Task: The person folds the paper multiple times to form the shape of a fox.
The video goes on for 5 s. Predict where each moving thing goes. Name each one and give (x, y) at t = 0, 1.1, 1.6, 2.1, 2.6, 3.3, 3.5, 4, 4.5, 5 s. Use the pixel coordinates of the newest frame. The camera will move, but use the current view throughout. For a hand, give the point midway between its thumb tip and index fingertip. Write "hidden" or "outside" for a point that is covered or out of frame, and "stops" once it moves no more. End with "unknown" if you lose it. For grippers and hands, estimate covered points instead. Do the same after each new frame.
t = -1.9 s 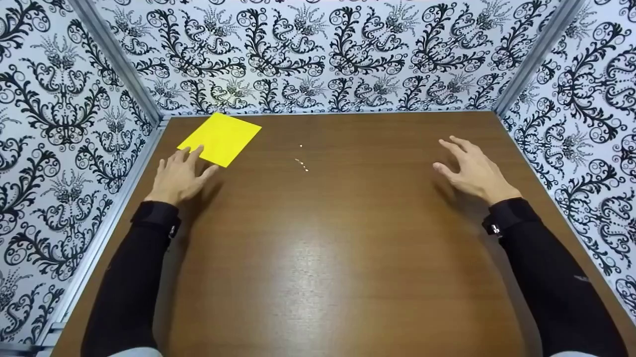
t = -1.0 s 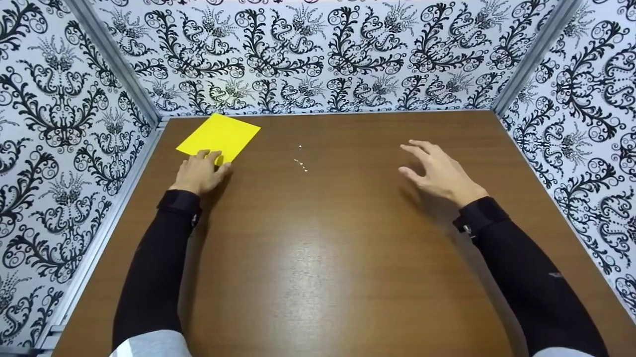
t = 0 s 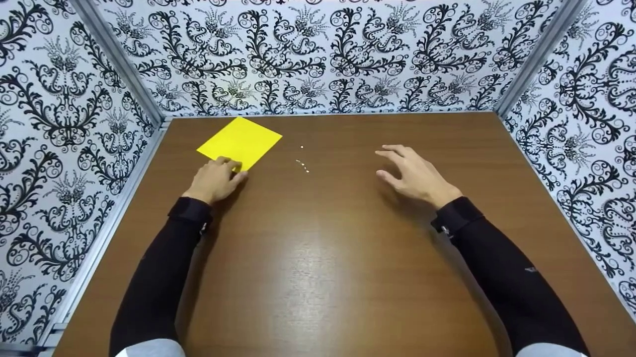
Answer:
yellow square origami paper: (240, 144) (292, 158) (312, 166) (322, 170) (324, 175) (329, 187) (330, 191) (331, 198) stops
left hand: (244, 171) (287, 188) (308, 197) (319, 202) (310, 190) (311, 185) (313, 187) (321, 191) stops
right hand: (379, 165) (348, 173) (339, 181) (337, 188) (341, 192) (348, 202) (349, 205) (353, 212) (354, 206) (356, 202)

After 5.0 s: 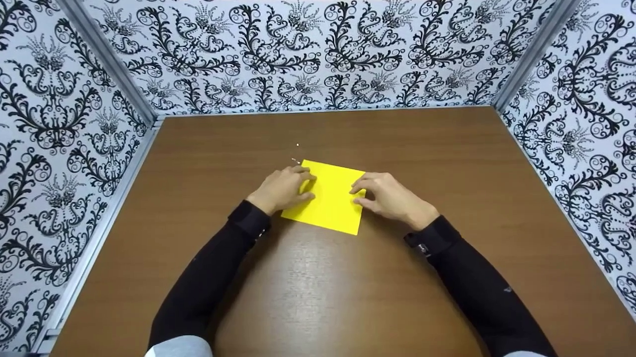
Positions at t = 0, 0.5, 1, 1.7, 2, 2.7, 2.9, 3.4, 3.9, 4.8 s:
left hand: (317, 189) (317, 189) (317, 189) (314, 180) (313, 177) (309, 167) (309, 165) stops
right hand: (353, 201) (354, 207) (355, 213) stops

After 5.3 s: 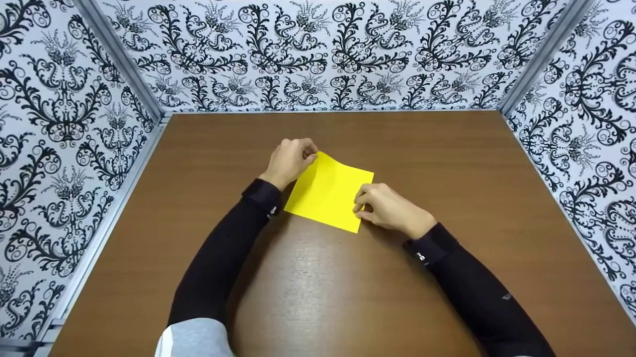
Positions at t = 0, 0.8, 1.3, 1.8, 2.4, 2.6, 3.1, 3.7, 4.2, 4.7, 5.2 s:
yellow square origami paper: (332, 193) (331, 194) (333, 195) (337, 197) (345, 193) (347, 193) (345, 194) stops
left hand: (318, 157) (327, 163) (334, 175) (341, 189) (345, 206) (347, 210) (350, 216) (351, 220) (351, 219) (355, 224) (354, 227)
right hand: (357, 217) (359, 218) (359, 218) (359, 218) (361, 218) (360, 218) (364, 219) (365, 220) (365, 224) (368, 226) (365, 218)

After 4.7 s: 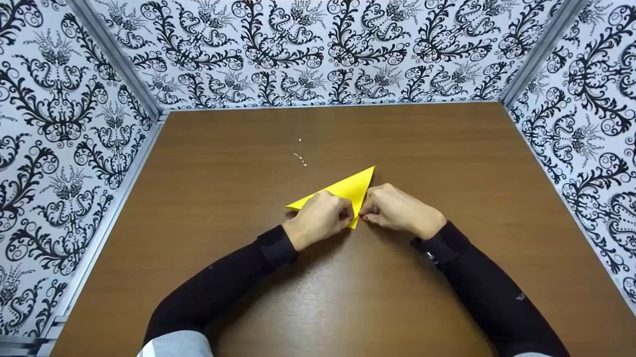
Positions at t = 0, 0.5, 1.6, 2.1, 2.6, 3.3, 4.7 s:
left hand: (352, 220) (352, 223) (344, 220) (337, 215) (335, 214) (332, 210) (337, 219)

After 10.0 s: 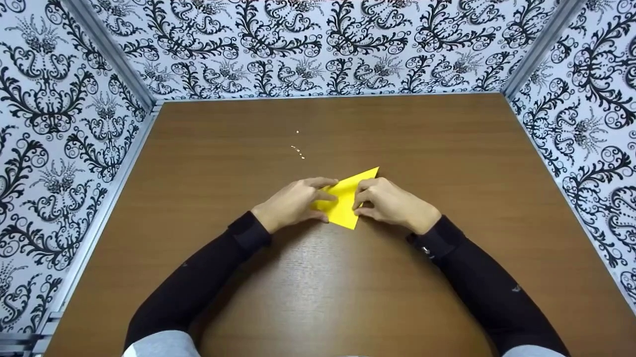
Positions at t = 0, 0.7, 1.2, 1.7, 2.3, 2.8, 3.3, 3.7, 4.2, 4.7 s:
left hand: (335, 213) (339, 220) (337, 225) (336, 222) (334, 217) stops
right hand: (356, 215) (356, 215) (356, 215) (357, 213) (357, 197) (341, 177) (335, 180) (335, 179) (343, 176) (361, 171)

